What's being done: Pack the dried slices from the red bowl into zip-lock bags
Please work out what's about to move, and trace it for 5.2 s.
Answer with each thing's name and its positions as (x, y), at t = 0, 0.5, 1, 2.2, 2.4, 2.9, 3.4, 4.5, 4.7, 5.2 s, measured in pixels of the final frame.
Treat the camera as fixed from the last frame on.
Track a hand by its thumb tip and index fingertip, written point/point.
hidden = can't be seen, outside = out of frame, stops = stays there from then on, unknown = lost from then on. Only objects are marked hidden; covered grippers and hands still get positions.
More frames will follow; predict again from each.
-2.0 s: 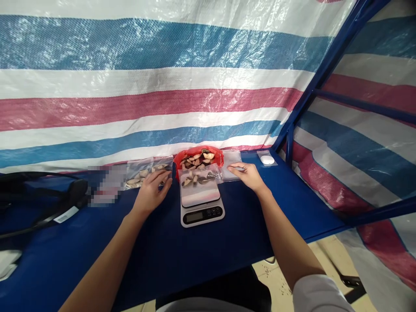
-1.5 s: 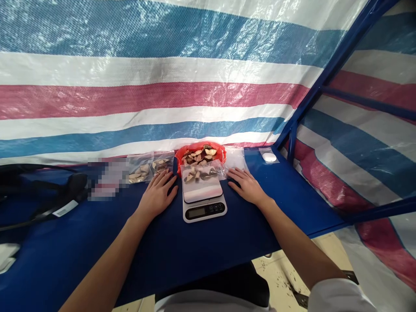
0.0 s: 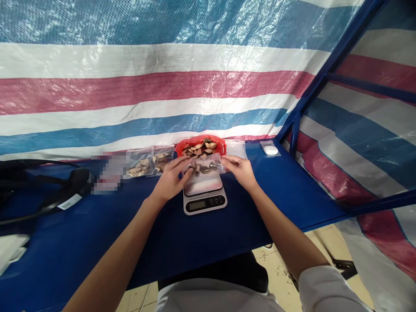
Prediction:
zip-lock bag of dried slices: (205, 167) (206, 172) (205, 170) (203, 172) (204, 173) (203, 174) (202, 175) stops
left hand: (192, 170)/(195, 161) (195, 171)/(197, 164) (203, 157)/(205, 154) (200, 150)/(200, 153) (198, 152)/(199, 155) (191, 156)/(191, 159) (191, 157)/(190, 160) stops
right hand: (221, 162)/(220, 159) (219, 168)/(218, 165) (214, 162)/(210, 160) (212, 151)/(210, 152) (212, 152)/(211, 154) (214, 153)/(213, 157) (213, 155)/(212, 159) (211, 156)/(211, 161) stops

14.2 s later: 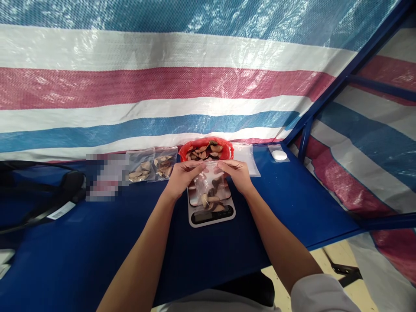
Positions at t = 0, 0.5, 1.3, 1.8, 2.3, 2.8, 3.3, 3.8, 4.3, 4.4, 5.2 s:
zip-lock bag of dried slices: (210, 187) (210, 181) (176, 171) (162, 162) (159, 161) (160, 160) (164, 161) stops
left hand: (208, 166)/(207, 169) (197, 161)/(198, 169) (142, 165)/(146, 164) (146, 168)/(146, 162) (150, 169)/(150, 165) (149, 170)/(151, 165) (149, 170)/(151, 163) (148, 168)/(150, 164) (170, 173)/(172, 167) (174, 174)/(177, 168) (183, 194)/(184, 182)
right hand: (218, 164)/(216, 165) (217, 166)/(215, 164) (178, 157)/(178, 156) (160, 148)/(159, 146) (160, 156)/(153, 147) (151, 167)/(148, 162) (152, 170)/(154, 163) (153, 168)/(151, 161) (210, 171)/(202, 163) (223, 172)/(217, 164) (235, 179)/(231, 170)

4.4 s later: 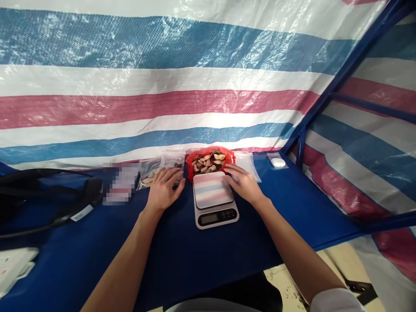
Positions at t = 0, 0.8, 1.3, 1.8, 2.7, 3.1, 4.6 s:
empty zip-lock bag: (247, 165) (247, 165) (247, 165) (247, 165) (243, 167) (244, 169) (209, 176)
left hand: (183, 179)/(185, 173) (190, 198)/(190, 187) (191, 199)/(192, 187) (191, 199)/(191, 187) (191, 199)/(191, 187) (189, 194)/(191, 187) (195, 168)/(194, 164)
right hand: (227, 177)/(221, 170) (238, 185)/(234, 176) (239, 186)/(234, 177) (236, 176)/(233, 169) (244, 172)/(240, 172) (249, 174)/(243, 173) (222, 166)/(214, 170)

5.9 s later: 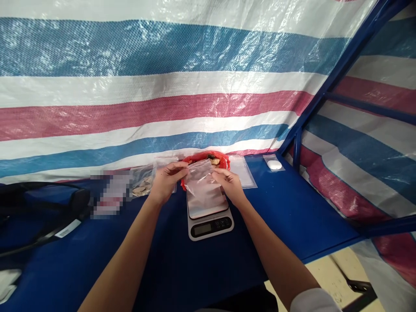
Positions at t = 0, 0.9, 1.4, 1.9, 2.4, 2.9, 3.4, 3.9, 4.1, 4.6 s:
empty zip-lock bag: (203, 180) (204, 187) (193, 191) (196, 194) (199, 194) (199, 195) (199, 192) (196, 188) (198, 188) (201, 190)
left hand: (191, 170)/(188, 166) (197, 181)/(196, 176) (189, 178)/(189, 176) (199, 173)/(198, 183) (198, 180)/(198, 188) (196, 184)/(194, 191) (199, 185)/(195, 175) (210, 197)/(197, 167) (205, 192)/(199, 171) (207, 194)/(202, 172)
right hand: (212, 173)/(209, 170) (213, 169)/(210, 171) (207, 177)/(207, 175) (205, 183)/(201, 182) (202, 184)/(201, 181) (207, 183)/(206, 183) (210, 181)/(209, 182) (208, 182)/(207, 182) (210, 181)/(209, 183) (209, 181)/(207, 179)

